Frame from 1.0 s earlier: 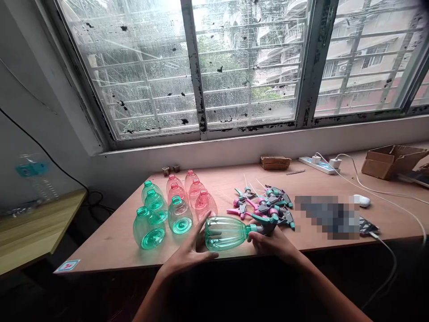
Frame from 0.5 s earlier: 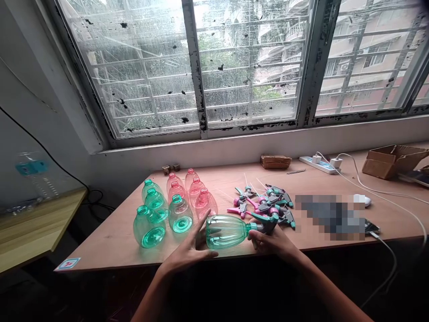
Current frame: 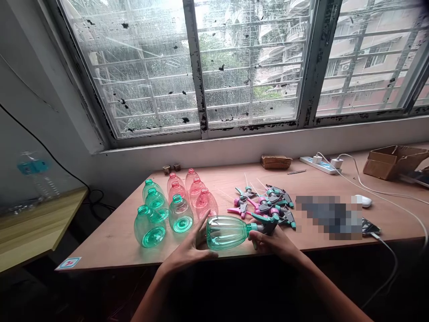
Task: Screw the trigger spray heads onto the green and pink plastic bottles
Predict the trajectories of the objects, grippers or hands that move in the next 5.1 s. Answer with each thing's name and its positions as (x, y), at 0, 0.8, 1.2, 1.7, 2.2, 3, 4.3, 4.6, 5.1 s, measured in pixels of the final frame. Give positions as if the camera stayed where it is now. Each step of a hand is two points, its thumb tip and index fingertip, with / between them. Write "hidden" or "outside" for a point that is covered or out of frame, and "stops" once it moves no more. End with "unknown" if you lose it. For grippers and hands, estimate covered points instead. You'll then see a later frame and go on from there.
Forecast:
left hand: (217, 257)/(211, 211) (216, 255)/(212, 211) (216, 254)/(212, 212) (216, 254)/(211, 212) (216, 254)/(211, 211) (214, 248)/(212, 215) (216, 255)/(212, 212) (215, 249)/(214, 217) (217, 260)/(212, 212)

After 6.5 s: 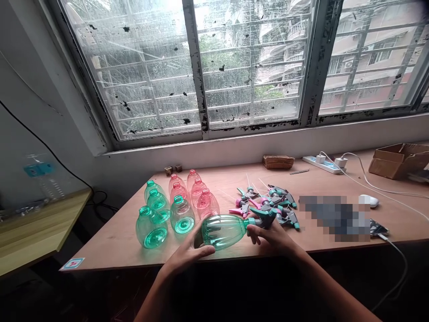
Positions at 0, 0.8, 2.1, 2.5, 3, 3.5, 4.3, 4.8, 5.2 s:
left hand: (215, 248)/(212, 214) (219, 257)/(210, 210) (217, 250)/(213, 214) (216, 250)/(214, 216) (217, 252)/(215, 216) (216, 256)/(214, 214) (217, 253)/(214, 217) (215, 252)/(215, 217) (217, 260)/(214, 214)
right hand: (248, 228)/(249, 231) (250, 229)/(251, 228) (251, 227)/(252, 233) (251, 228)/(252, 229) (252, 227)/(253, 235) (252, 227)/(256, 239) (252, 230)/(252, 235) stops

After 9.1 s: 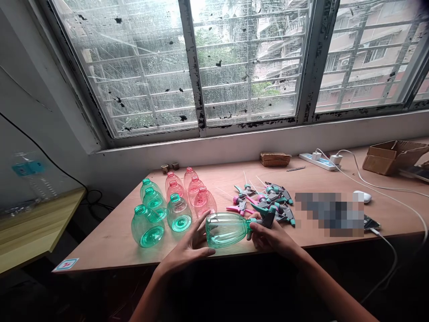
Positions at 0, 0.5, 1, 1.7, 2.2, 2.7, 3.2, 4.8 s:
green plastic bottle: (227, 230) (227, 230) (227, 231) (227, 234) (228, 235) (232, 247) (222, 259) (294, 170)
teal and grey trigger spray head: (265, 217) (266, 217) (266, 217) (266, 218) (265, 218) (281, 228) (278, 268) (294, 152)
left hand: (214, 252)/(210, 211) (213, 252)/(210, 211) (213, 253)/(209, 210) (211, 258)/(209, 211) (217, 261)/(210, 214) (221, 279)/(209, 220) (200, 237)/(210, 229) (233, 249)/(233, 234)
right hand: (249, 224)/(252, 234) (249, 225)/(252, 234) (250, 224)/(252, 230) (251, 226)/(251, 226) (250, 225)/(253, 228) (269, 228)/(270, 245) (258, 254)/(259, 257) (286, 168)/(298, 164)

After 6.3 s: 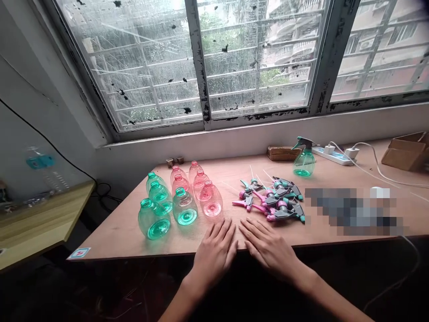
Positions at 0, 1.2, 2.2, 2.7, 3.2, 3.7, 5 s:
green plastic bottle: (184, 207) (216, 223) (220, 223) (226, 230) (231, 232) (271, 249) (247, 221)
teal and grey trigger spray head: hidden hidden (306, 179) (326, 196) (283, 202) (248, 213) (210, 228)
left hand: (235, 244)/(238, 225) (227, 238)/(206, 205) (227, 241)/(210, 212) (226, 250)/(219, 214) (232, 258)/(223, 217) unknown
right hand: (247, 244)/(235, 227) (277, 225)/(273, 208) (301, 178)/(294, 177) (329, 184)/(313, 187) (272, 217)/(270, 201) (266, 224)/(250, 222) (260, 231)/(257, 195)

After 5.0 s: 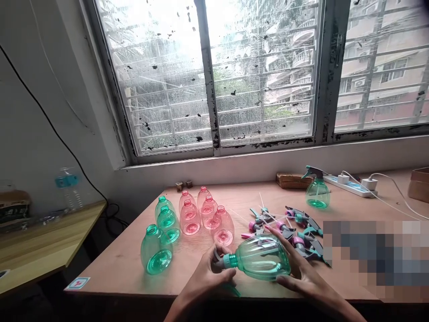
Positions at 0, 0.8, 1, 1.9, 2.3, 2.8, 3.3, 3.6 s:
left hand: (238, 270)/(229, 259) (232, 260)/(225, 253) stops
right hand: (279, 273)/(272, 227) (278, 279)/(270, 228) (278, 284)/(271, 227) (280, 283)/(269, 228) stops

